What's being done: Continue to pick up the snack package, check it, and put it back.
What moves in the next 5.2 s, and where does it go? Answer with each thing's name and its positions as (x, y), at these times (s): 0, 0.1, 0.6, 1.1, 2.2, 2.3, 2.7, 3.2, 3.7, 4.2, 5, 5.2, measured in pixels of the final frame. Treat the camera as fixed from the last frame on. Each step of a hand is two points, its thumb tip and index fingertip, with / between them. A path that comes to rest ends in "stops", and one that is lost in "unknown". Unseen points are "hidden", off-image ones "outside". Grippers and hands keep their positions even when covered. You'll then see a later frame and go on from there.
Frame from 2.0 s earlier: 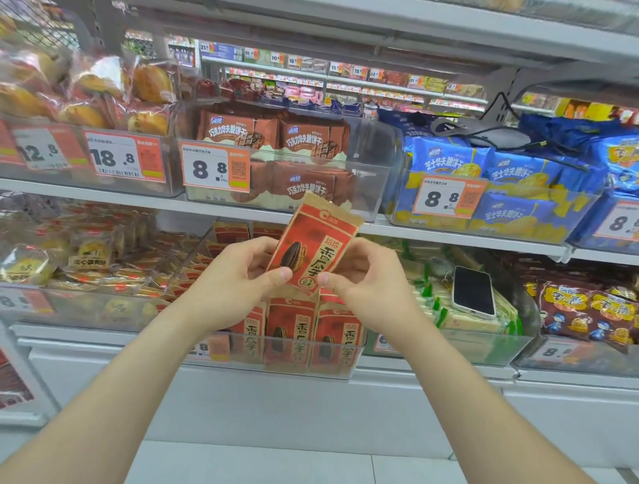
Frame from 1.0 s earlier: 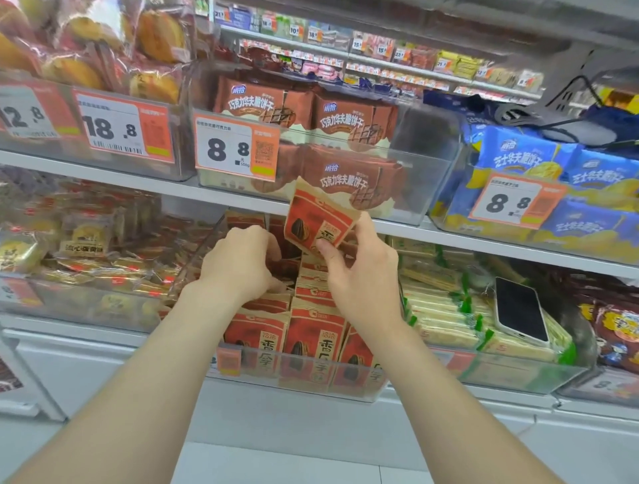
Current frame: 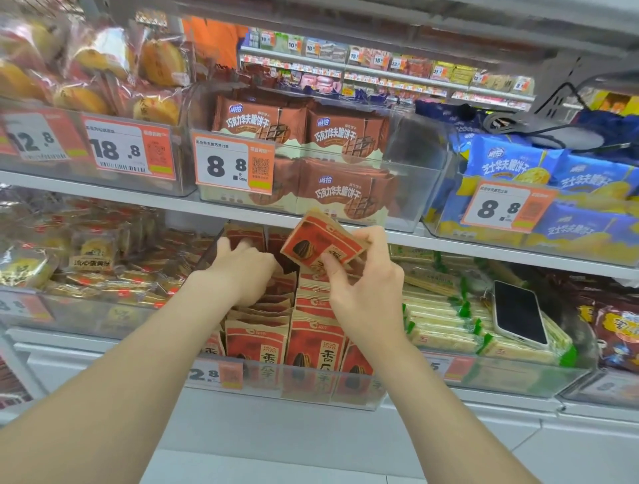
red and tan sunflower seed packet: (321, 245) (312, 239) (274, 268) (267, 267) hidden hidden hidden hidden hidden (296, 291) stops
red and tan sunflower seed packet: (279, 242) (279, 242) (279, 242) (279, 242) (283, 236) (281, 236) (281, 240) (266, 258) (351, 256) (400, 317) (386, 321) (390, 325)
left hand: (256, 269)/(285, 264) (273, 273)/(283, 270) (269, 289)/(277, 292) (268, 288)/(278, 294) (249, 278)/(252, 253) (249, 279)/(252, 251) (246, 278)/(254, 258) (249, 277)/(250, 282) (269, 243)/(294, 253) (375, 240)/(385, 242) (366, 257)/(369, 257) (379, 268)/(381, 267)
right hand: (326, 255)/(345, 246) (319, 247)/(336, 246) (292, 263)/(289, 261) (299, 262)/(285, 251) (273, 267)/(276, 228) (275, 267)/(281, 229) (284, 261)/(278, 244) (291, 267)/(283, 258) (392, 224)/(377, 198) (447, 255)/(449, 237) (413, 277)/(399, 285) (419, 280)/(400, 297)

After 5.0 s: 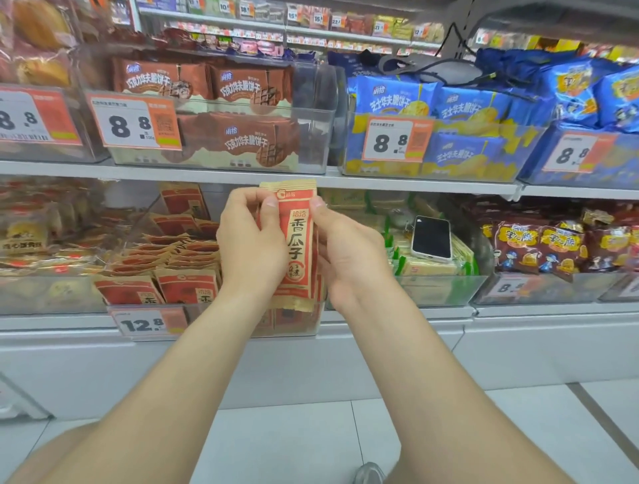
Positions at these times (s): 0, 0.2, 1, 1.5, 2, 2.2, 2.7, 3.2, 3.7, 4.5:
red and tan sunflower seed packet: (294, 247) (299, 250) (297, 251) (275, 236) (302, 213) (304, 216) (301, 219) (287, 234) (286, 247) (301, 290)
left hand: (268, 193)/(273, 194) (282, 202)/(285, 201) (286, 199)/(294, 210) (248, 185)/(269, 201) (296, 236)/(298, 219) (292, 240)/(299, 222) (289, 214)/(301, 212) (266, 236)/(280, 237) (260, 249)/(277, 238) (271, 241)/(292, 242)
right hand: (309, 204)/(300, 213) (319, 208)/(302, 224) (308, 205)/(295, 210) (268, 242)/(278, 221) (308, 200)/(307, 242) (307, 204)/(312, 249) (296, 237)/(319, 215) (313, 250)/(310, 251) (311, 275)/(302, 271) (325, 235)/(313, 245)

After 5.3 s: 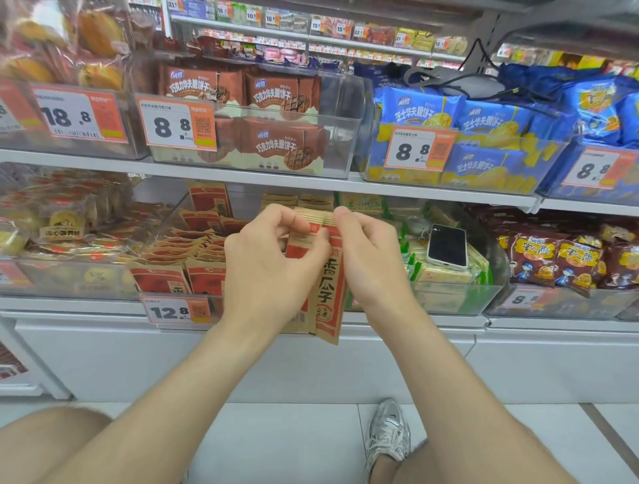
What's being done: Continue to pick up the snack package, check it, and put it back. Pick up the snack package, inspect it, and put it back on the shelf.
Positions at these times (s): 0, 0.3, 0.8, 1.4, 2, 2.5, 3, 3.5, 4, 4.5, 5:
red and tan sunflower seed packet: (321, 275) (327, 278) (308, 227) (321, 225) (317, 218) (308, 209) (300, 232) (311, 278) (303, 276) (316, 278) (302, 249)
left hand: (327, 227)/(311, 231) (318, 225)/(320, 234) (306, 223)/(282, 226) (314, 251)/(315, 259) (308, 234)/(307, 240) (317, 230)/(307, 242) (317, 215)/(290, 224) (330, 222)/(317, 243) (314, 224)/(321, 249) (312, 238)/(321, 239) (280, 215)/(293, 210)
right hand: (339, 204)/(326, 241) (351, 197)/(342, 243) (321, 239)/(309, 241) (325, 222)/(328, 233) (347, 220)/(322, 223) (323, 243)/(318, 237) (310, 269)/(309, 262) (339, 212)/(319, 240) (322, 212)/(327, 208) (352, 204)/(340, 238) (317, 243)/(314, 254)

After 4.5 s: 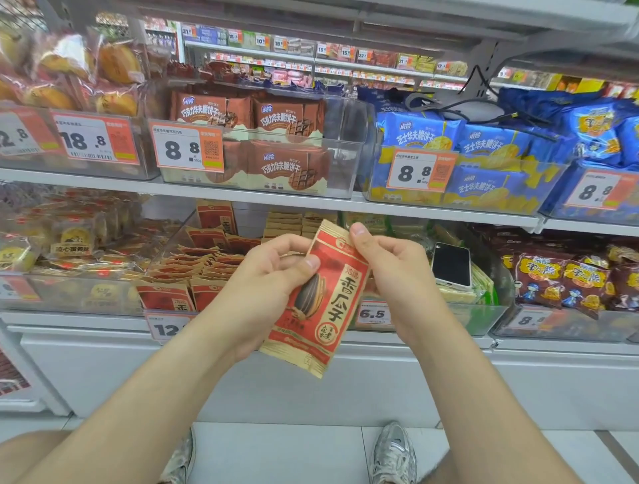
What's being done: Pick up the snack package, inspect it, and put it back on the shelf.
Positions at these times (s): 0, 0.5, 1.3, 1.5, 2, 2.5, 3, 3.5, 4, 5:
red and tan sunflower seed packet: (318, 298) (304, 269) (321, 245) (319, 245) (294, 242) (232, 206) (228, 226) (238, 227) (233, 219) (250, 217)
left hand: (315, 259)/(324, 260) (284, 236)/(296, 231) (314, 284)/(312, 261) (307, 280)/(304, 263) (257, 281)/(253, 276) (234, 278)/(220, 280) (228, 283)/(223, 274) (226, 283)/(225, 268) (219, 281)/(203, 267) (225, 256)/(240, 240)
right hand: (354, 225)/(342, 258) (320, 263)/(317, 274) (342, 241)/(325, 261) (331, 246)/(325, 263) (304, 235)/(333, 182) (250, 209)/(240, 185) (250, 232)/(239, 222) (249, 236)/(254, 209) (239, 241)/(244, 226) (276, 284)/(285, 282)

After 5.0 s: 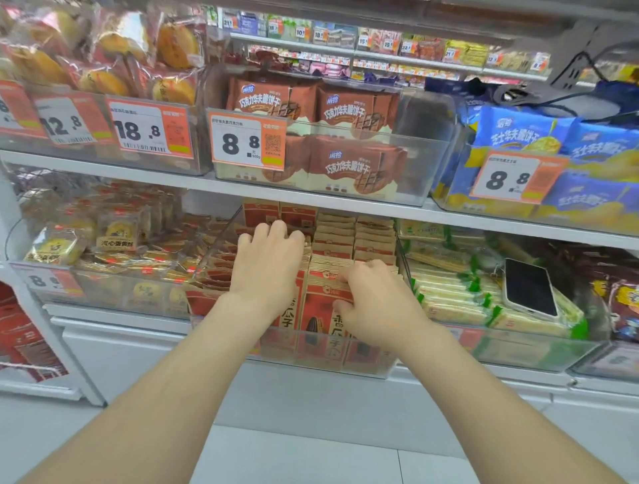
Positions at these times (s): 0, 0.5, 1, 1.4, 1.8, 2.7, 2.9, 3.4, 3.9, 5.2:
red and tan sunflower seed packet: (369, 334) (348, 243) (359, 297) (360, 298) (369, 292) (386, 235) (378, 234) (389, 242) (369, 243) (372, 243)
left hand: (277, 264)/(294, 246) (252, 280)/(290, 256) (336, 241)/(332, 240) (358, 230)/(366, 249) (370, 233)/(384, 256) (407, 273)/(401, 286) (406, 292)/(389, 288) (427, 310)/(400, 271) (403, 304)/(377, 283) (385, 267)/(384, 287)
right hand: (333, 299)/(344, 298) (374, 228)/(380, 228) (394, 228)/(401, 248) (388, 232)/(373, 248) (392, 233)/(374, 250) (407, 238)/(413, 251) (392, 247)/(405, 270) (408, 256)/(415, 278) (395, 276)/(393, 271) (386, 278)/(406, 246)

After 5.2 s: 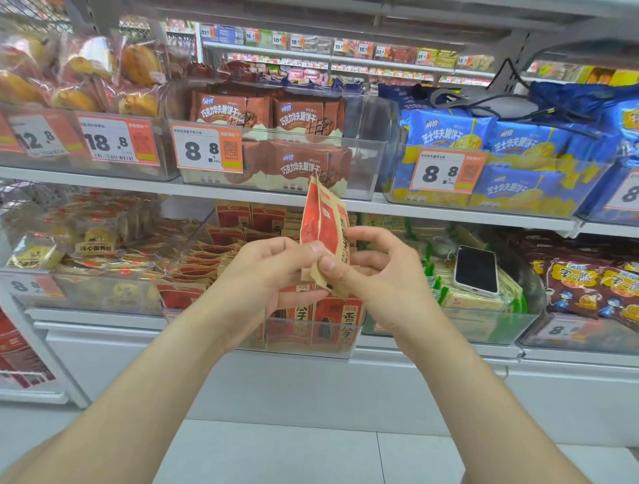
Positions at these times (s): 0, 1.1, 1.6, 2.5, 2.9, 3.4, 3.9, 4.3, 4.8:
red and tan sunflower seed packet: (324, 234) (327, 241) (314, 311) (316, 298) (330, 296) (346, 301) (315, 249) (326, 238) (314, 231)
left hand: (321, 251)/(325, 269) (309, 259)/(296, 258) (317, 265)/(323, 258) (306, 248)/(299, 244) (334, 264)/(320, 269) (330, 269)/(331, 276) (287, 226)/(278, 221) (311, 245)/(318, 248) (301, 242)/(295, 229)
right hand: (322, 260)/(345, 233) (336, 279)/(340, 248) (345, 255)/(340, 263) (340, 262)/(339, 273) (337, 247)/(334, 264) (355, 244)/(351, 273) (339, 258)/(326, 263) (353, 239)/(332, 263) (338, 262)/(331, 256)

